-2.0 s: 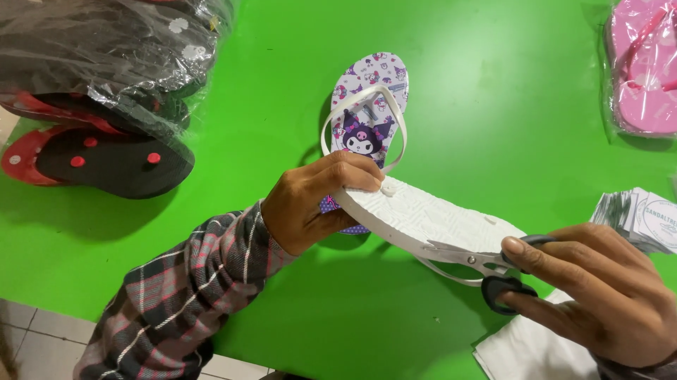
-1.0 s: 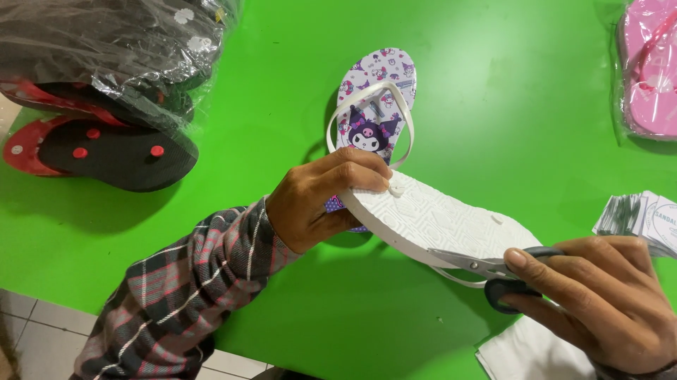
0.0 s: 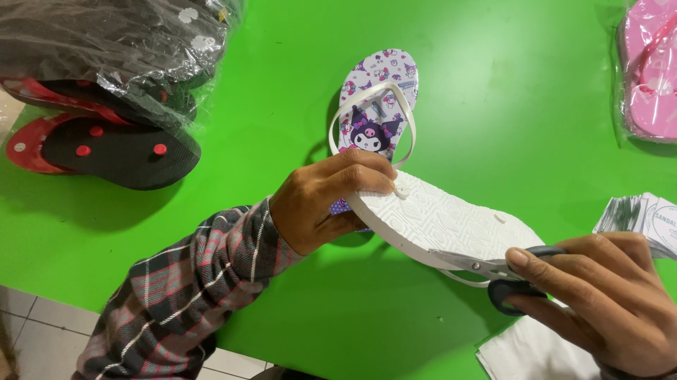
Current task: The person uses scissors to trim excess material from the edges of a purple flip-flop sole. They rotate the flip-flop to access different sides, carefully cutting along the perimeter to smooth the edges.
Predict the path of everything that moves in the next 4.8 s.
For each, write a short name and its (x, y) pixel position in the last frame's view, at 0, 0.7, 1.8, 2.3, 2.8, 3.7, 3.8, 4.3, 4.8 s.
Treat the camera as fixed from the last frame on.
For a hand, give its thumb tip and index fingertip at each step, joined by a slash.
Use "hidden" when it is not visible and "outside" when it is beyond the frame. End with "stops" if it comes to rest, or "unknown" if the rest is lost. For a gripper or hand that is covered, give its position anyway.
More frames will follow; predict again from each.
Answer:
flip-flop with white textured sole: (446, 223) (449, 221) (451, 215) (452, 213) (451, 212) (452, 209) (452, 208) (452, 205) (450, 203)
left hand: (378, 210)/(388, 191) (380, 206)/(393, 191) (383, 205)/(395, 189) (383, 204)/(396, 193) (388, 207)/(395, 191) (391, 209)/(397, 192) (391, 209)/(397, 191) (397, 211)/(401, 189) (404, 212)/(403, 192)
right hand: (505, 297)/(519, 249) (506, 300)/(520, 250) (501, 297)/(519, 248) (499, 296)/(517, 250) (500, 292)/(514, 248) (501, 290)/(515, 249) (500, 288)/(515, 249) (500, 287)/(510, 246) (494, 286)/(509, 245)

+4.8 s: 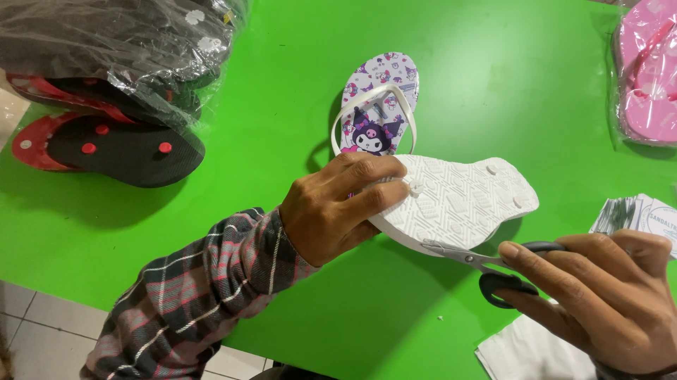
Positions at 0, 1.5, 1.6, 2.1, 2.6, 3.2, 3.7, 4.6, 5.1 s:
left hand: (406, 211)/(406, 191) (411, 214)/(411, 194) (409, 214)/(412, 193) (410, 213)/(410, 197) (410, 215)/(413, 198) (413, 214)/(415, 199) stops
right hand: (494, 284)/(509, 243) (491, 291)/(504, 247) (493, 289)/(505, 244) (487, 289)/(503, 247) (494, 290)/(503, 245) (493, 288)/(501, 246) (486, 290)/(500, 248) stops

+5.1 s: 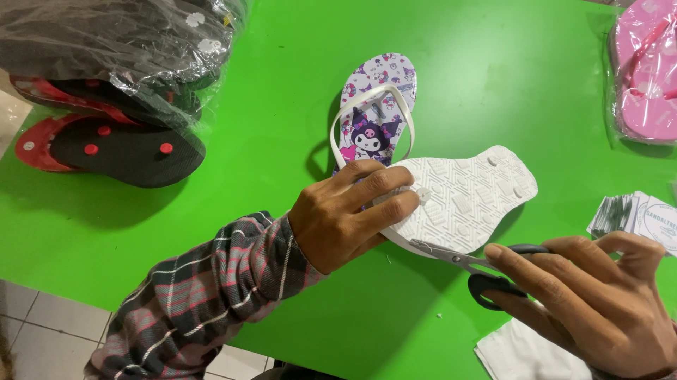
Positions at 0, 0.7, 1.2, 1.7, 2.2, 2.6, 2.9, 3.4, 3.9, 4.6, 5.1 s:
left hand: (411, 211)/(416, 201) (411, 207)/(418, 201) (412, 207)/(419, 201) (412, 206)/(422, 202) (410, 202)/(423, 204) (414, 205)/(423, 204) (408, 198)/(425, 204) (409, 199)/(423, 204) (412, 200)/(424, 204) (413, 201)/(426, 204) (405, 195)/(425, 201)

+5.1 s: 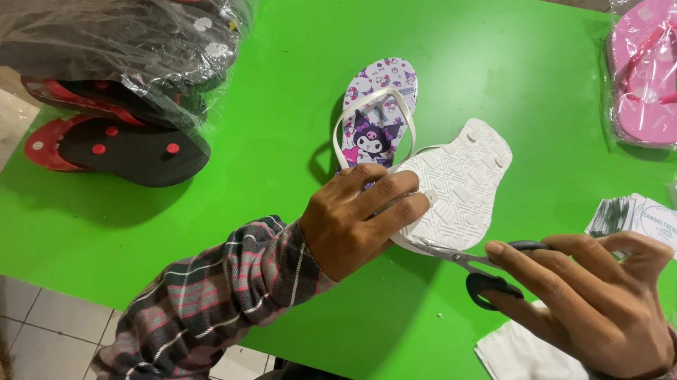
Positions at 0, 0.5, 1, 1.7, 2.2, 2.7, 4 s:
flip-flop with white textured sole: (452, 187) (452, 188) (452, 187) (451, 186) (451, 186) (466, 190) (525, 160)
black-handled scissors: (473, 262) (473, 264) (471, 265) (471, 265) (484, 258) (502, 246) (503, 254)
left hand: (407, 195)/(426, 201) (407, 197)/(428, 202) (415, 203)/(428, 202) (415, 198)/(427, 202) (417, 204)/(422, 200) (410, 222)/(423, 223) (432, 241)/(426, 190)
right hand: (480, 286)/(496, 244) (484, 282)/(496, 247) (481, 285)/(495, 246) (479, 286)/(493, 247) (495, 294)/(509, 244) (516, 283)/(510, 228) (502, 268)/(517, 237)

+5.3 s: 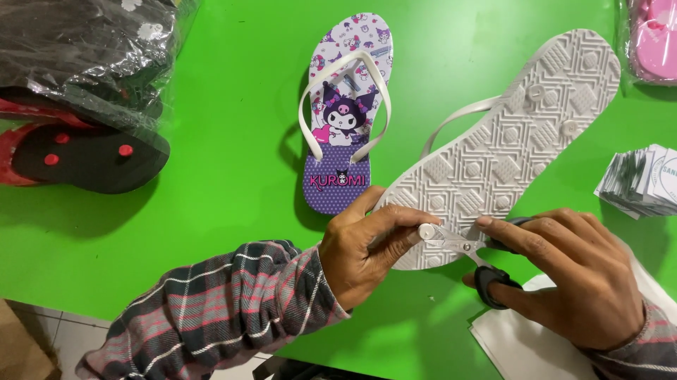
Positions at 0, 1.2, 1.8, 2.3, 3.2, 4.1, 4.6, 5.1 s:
flip-flop with white textured sole: (497, 153) (506, 165) (507, 165) (505, 171) (502, 180) (496, 167) (487, 175) (491, 171)
black-handled scissors: (480, 251) (482, 257) (479, 268) (478, 266) (478, 272) (482, 269) (481, 265) (530, 282)
left hand: (419, 234)/(434, 222) (424, 242)/(435, 228) (421, 248)/(431, 236) (425, 250)/(433, 237) (426, 253)/(432, 239) (423, 243)/(431, 230) stops
right hand: (476, 271)/(484, 223) (476, 277)/(479, 232) (460, 290)/(471, 245) (455, 295)/(470, 244) (457, 296)/(472, 250) (470, 287)/(477, 243) (470, 278)/(476, 238) (565, 319)/(493, 291)

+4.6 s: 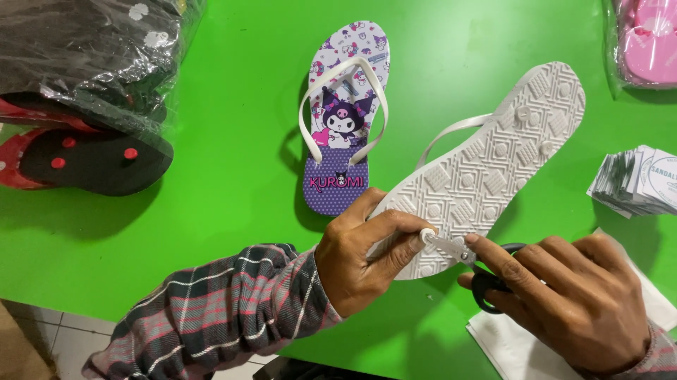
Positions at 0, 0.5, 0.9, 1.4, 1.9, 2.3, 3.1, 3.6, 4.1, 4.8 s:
flip-flop with white textured sole: (481, 174) (485, 170) (487, 166) (484, 173) (472, 178) (474, 172) (468, 180) (465, 182) (475, 165) (482, 188)
black-handled scissors: (477, 263) (524, 276) (513, 276) (483, 259) (482, 259) (480, 260) (483, 260) (482, 263) (489, 248) (522, 226)
left hand: (420, 239)/(426, 227) (419, 236)/(429, 224) (421, 237)/(430, 225) (424, 238)/(428, 224) (420, 232)/(422, 223) (421, 232)/(423, 222) (421, 234)/(421, 224) (422, 233)/(421, 228) (419, 229)/(426, 217) (423, 251)/(437, 241)
right hand: (467, 276)/(472, 237) (557, 310)/(489, 287) (519, 313)/(472, 273) (466, 268)/(476, 234) (467, 267)/(478, 240) (454, 275)/(471, 241) (458, 276)/(471, 241) (462, 268)/(471, 234) (463, 276)/(482, 236) (487, 257)/(509, 205)

